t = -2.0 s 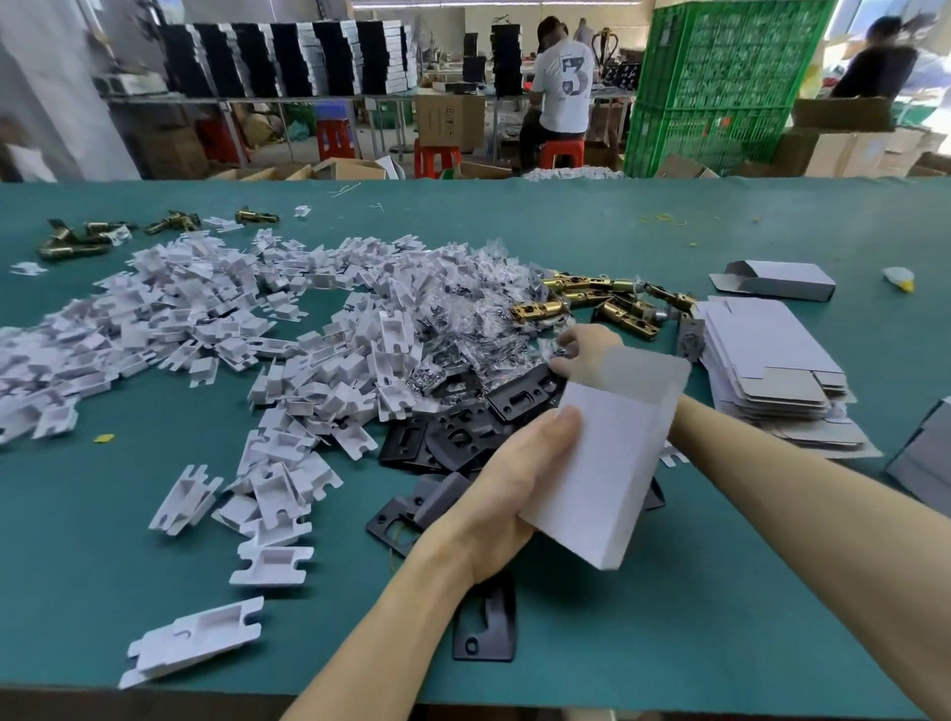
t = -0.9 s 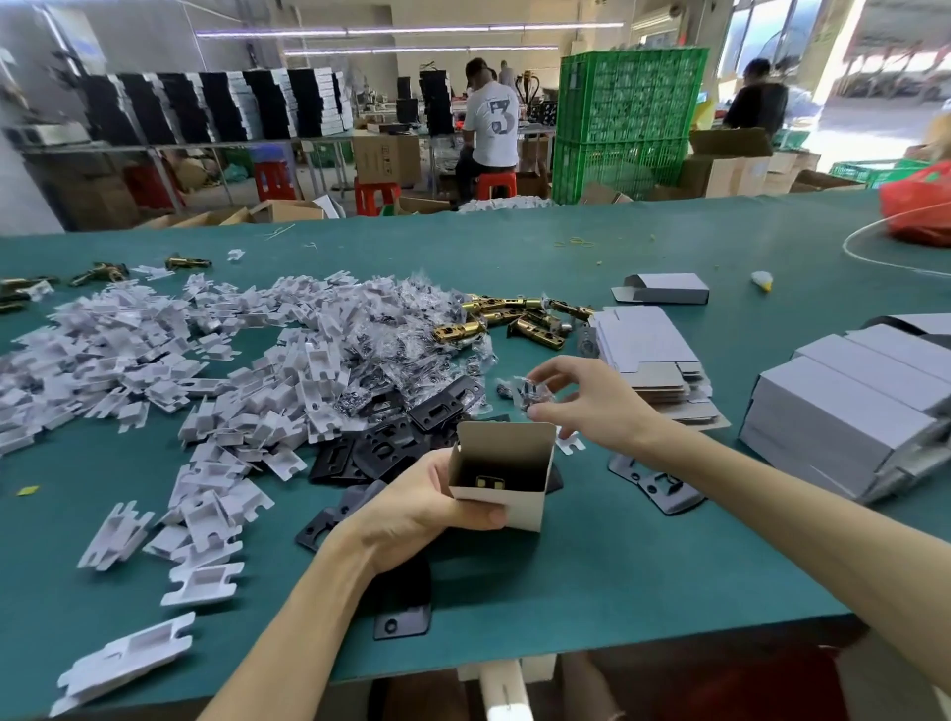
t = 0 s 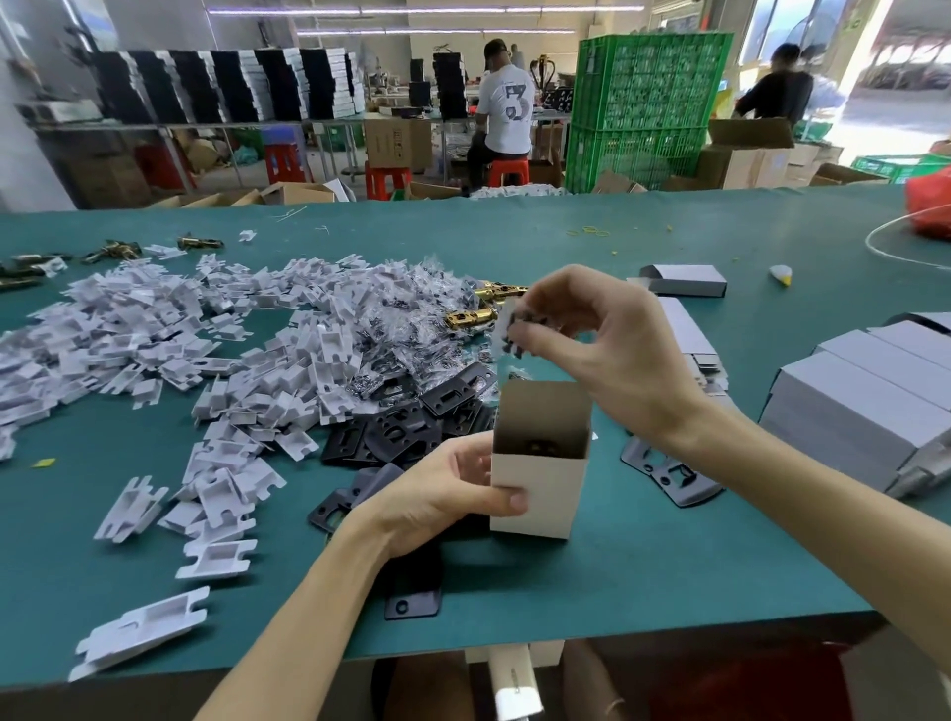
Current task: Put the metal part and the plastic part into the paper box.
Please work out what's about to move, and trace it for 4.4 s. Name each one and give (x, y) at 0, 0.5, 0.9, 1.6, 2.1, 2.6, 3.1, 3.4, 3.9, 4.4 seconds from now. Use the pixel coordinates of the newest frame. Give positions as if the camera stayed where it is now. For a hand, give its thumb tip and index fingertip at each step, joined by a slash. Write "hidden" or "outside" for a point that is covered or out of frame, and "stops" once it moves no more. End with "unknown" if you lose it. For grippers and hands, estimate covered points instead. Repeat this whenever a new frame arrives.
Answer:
white paper box: (538, 468) (536, 487) (529, 454) (400, 381) (403, 376) (439, 383) (495, 426) (507, 441) stops
small clear bag of screws: (514, 330) (507, 389) (546, 329) (518, 378) stops
black metal strike plate: hidden hidden hidden (527, 443) (521, 444) (528, 430) (556, 342) (526, 331) (510, 369) (479, 388)
left hand: (527, 505)/(545, 457) (516, 532)/(545, 484) (521, 492)/(539, 455) (380, 368)/(424, 362) (395, 366)/(422, 362) (432, 375)/(464, 367) (503, 425)/(523, 405) (510, 449)/(522, 420) stops
right hand: (514, 334)/(522, 320) (507, 395)/(515, 380) (544, 335)/(559, 317) (501, 410)/(510, 381) (492, 430)/(522, 432) (524, 420)/(507, 411) (569, 321)/(557, 309) (544, 307)/(524, 301) (514, 331)/(509, 328) (483, 357)/(483, 363)

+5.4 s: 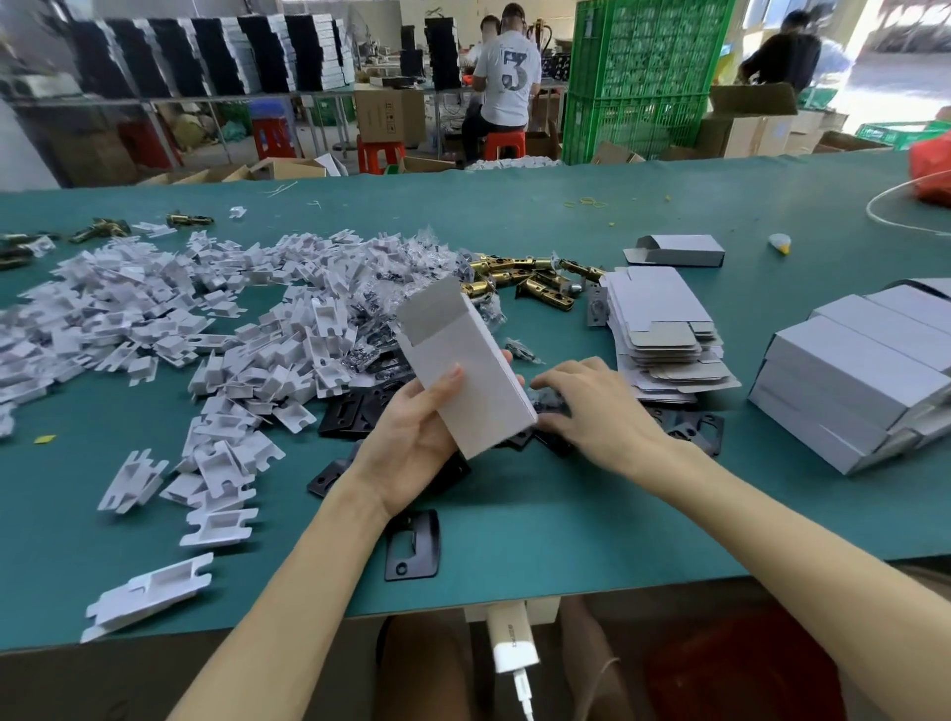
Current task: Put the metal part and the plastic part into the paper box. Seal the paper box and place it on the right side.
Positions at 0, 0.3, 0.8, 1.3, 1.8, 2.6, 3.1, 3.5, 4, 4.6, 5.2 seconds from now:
white paper box: (465, 375) (504, 409) (508, 411) (507, 429) (512, 444) (513, 446) (510, 442) (504, 423) (509, 453) (505, 450) (499, 404)
small clear bag of screws: (547, 401) (559, 401) (578, 307) (507, 357) (520, 375) hidden hidden hidden hidden hidden hidden
left hand: (460, 367)/(483, 353) (502, 425)/(518, 390) (505, 420)/(519, 389) (505, 397)/(521, 395) (499, 412)/(524, 396) (505, 414)/(508, 346) (503, 413)/(505, 349) (492, 400)/(496, 356) (498, 402)/(510, 388) (496, 397)/(510, 379) (463, 375)/(440, 324)
right hand: (530, 413)/(534, 377) (558, 418)/(556, 395) (561, 283)/(575, 260) (486, 335)/(486, 329) (506, 357)/(512, 354) (520, 364)/(524, 381) (529, 388)/(533, 351) (529, 415)/(542, 354) (537, 424)/(527, 398) (527, 407)/(520, 389) (537, 408)/(533, 399)

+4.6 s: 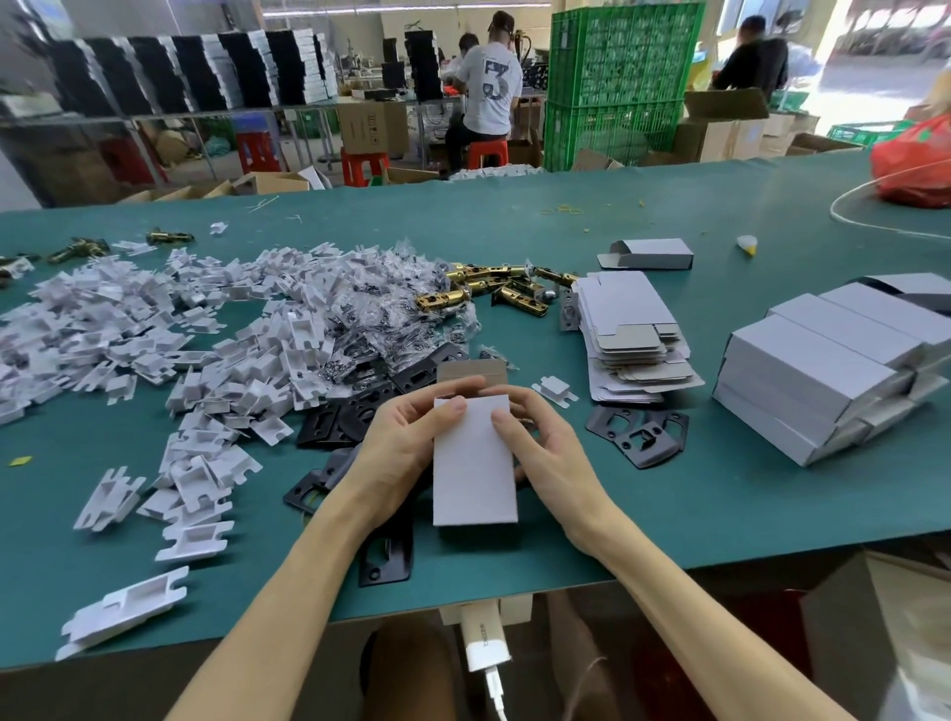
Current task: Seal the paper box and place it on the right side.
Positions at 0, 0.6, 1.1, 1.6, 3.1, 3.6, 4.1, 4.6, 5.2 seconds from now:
white paper box: (474, 455) (469, 412) (494, 419) (491, 425) (505, 422) (517, 415) (562, 464) (721, 410) (719, 420)
left hand: (464, 404)/(479, 386) (431, 384)/(410, 335) (445, 386)/(457, 368) (438, 382)/(456, 373) (472, 406)/(471, 356) (467, 382)/(471, 351) (526, 415)/(534, 390) (537, 446)/(561, 424) (531, 458)/(563, 443)
right hand: (493, 412)/(487, 395) (502, 413)/(500, 404) (534, 386)/(524, 395) (497, 415)/(521, 382) (514, 399)/(529, 405) (508, 401)/(538, 388) (513, 473)/(542, 386) (690, 416)/(717, 365) (691, 425)/(697, 390)

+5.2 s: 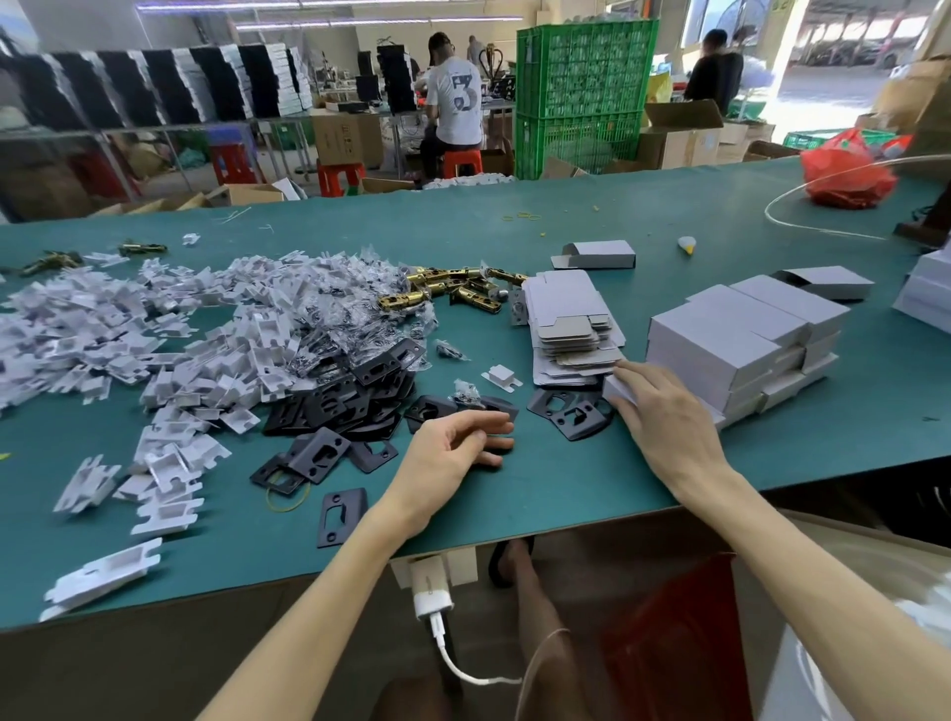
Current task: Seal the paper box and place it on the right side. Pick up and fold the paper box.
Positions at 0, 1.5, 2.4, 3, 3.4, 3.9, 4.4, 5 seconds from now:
white paper box: (632, 392) (700, 381) stops
white paper box: (565, 297) (566, 309) (417, 406) (439, 391) (441, 387) (447, 376) (462, 397) (474, 415)
left hand: (476, 434)/(504, 420) (474, 436)/(503, 428) (394, 362)/(446, 373) (448, 371)/(477, 360) (446, 361)/(478, 353) (455, 376)/(469, 354) (465, 376)/(459, 379) (452, 381)/(473, 389)
right hand: (617, 401)/(623, 371) (572, 353)/(573, 341) (479, 435)/(454, 394) (499, 431)/(481, 403) (486, 422)/(481, 402) (495, 402)/(487, 404) (530, 371)/(490, 382) (499, 399)/(489, 399)

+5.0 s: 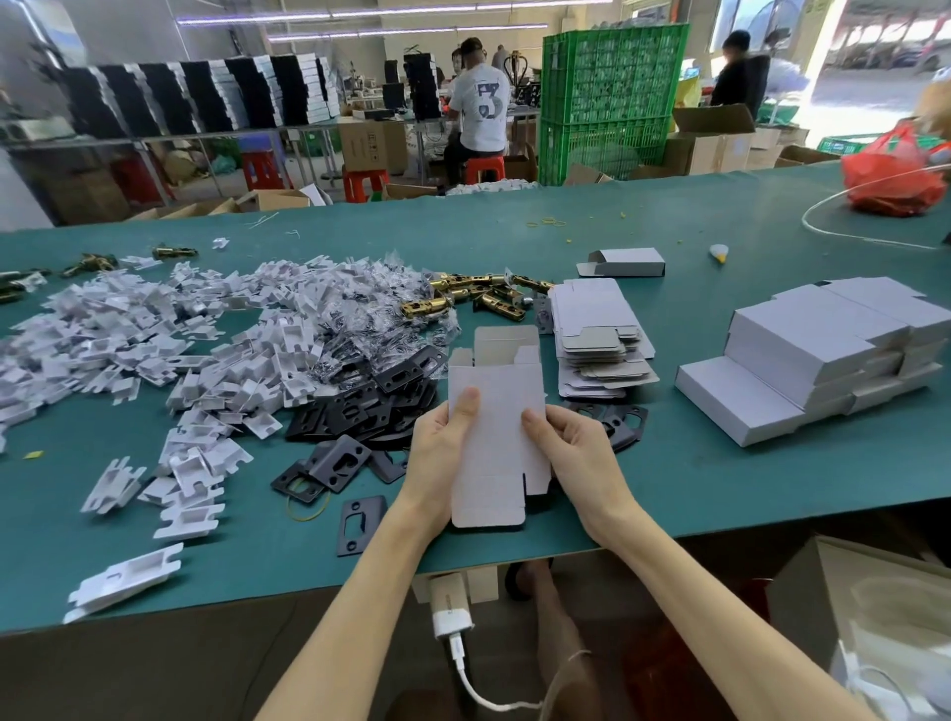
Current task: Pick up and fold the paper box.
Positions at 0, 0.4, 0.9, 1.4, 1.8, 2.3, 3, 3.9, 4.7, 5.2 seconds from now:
white paper box: (496, 427) (506, 445) (524, 472) (529, 477) (531, 480) (530, 479) (500, 435) (496, 450) (488, 415) (519, 410)
left hand: (475, 392)/(496, 401) (488, 396)/(481, 362) (501, 403)/(507, 394) (498, 408)/(512, 398) (501, 410)/(520, 400) (497, 410)/(515, 394) (447, 384)/(452, 373) (448, 388)/(461, 378) (413, 382)/(415, 361) (451, 387)/(446, 370)
right hand: (524, 412)/(513, 411) (518, 410)/(537, 367) (533, 407)/(534, 401) (532, 409)/(532, 406) (529, 408)/(527, 406) (528, 408)/(526, 397) (506, 430)/(508, 392) (495, 438)/(493, 396) (521, 421)/(511, 420) (556, 398)/(538, 401)

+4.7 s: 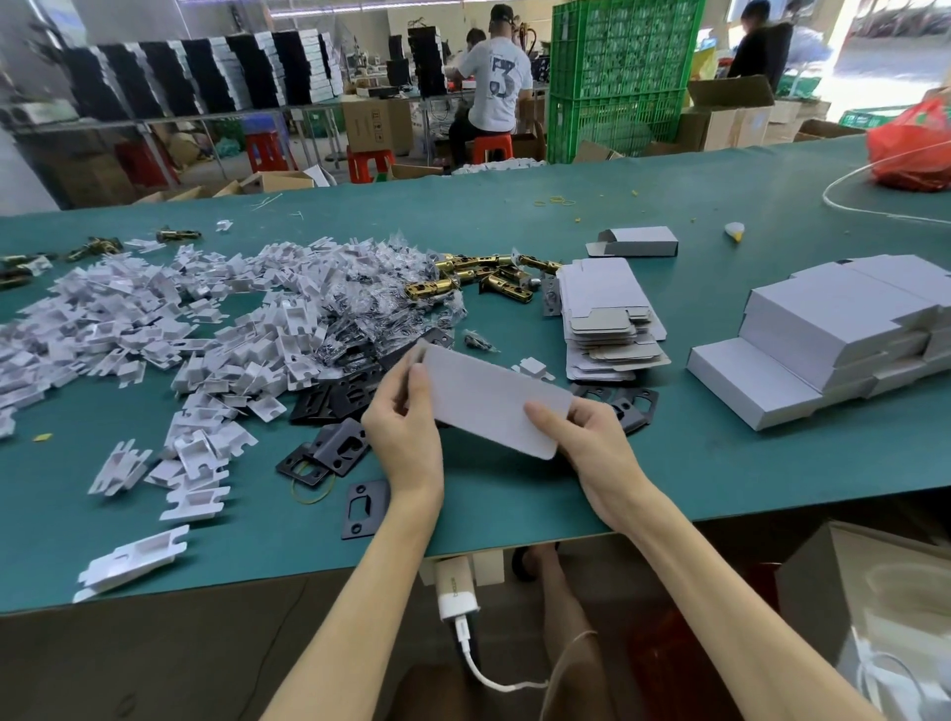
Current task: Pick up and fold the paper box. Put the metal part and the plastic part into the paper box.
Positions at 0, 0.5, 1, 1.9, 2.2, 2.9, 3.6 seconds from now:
white paper box: (493, 398) (526, 393) (526, 394) (525, 392) (507, 381) (519, 368) (477, 355)
left hand: (417, 365)/(418, 343) (456, 369)/(450, 352) (443, 376)/(445, 362) (461, 394)/(452, 354) (434, 387)/(454, 365) (510, 395)/(500, 380) (484, 378)/(466, 374)
right hand: (527, 404)/(517, 403) (563, 380)/(545, 384) (566, 378)/(550, 380) (555, 377)/(531, 392) (555, 384)/(544, 362) (516, 403)/(530, 393) (497, 305)/(510, 287)

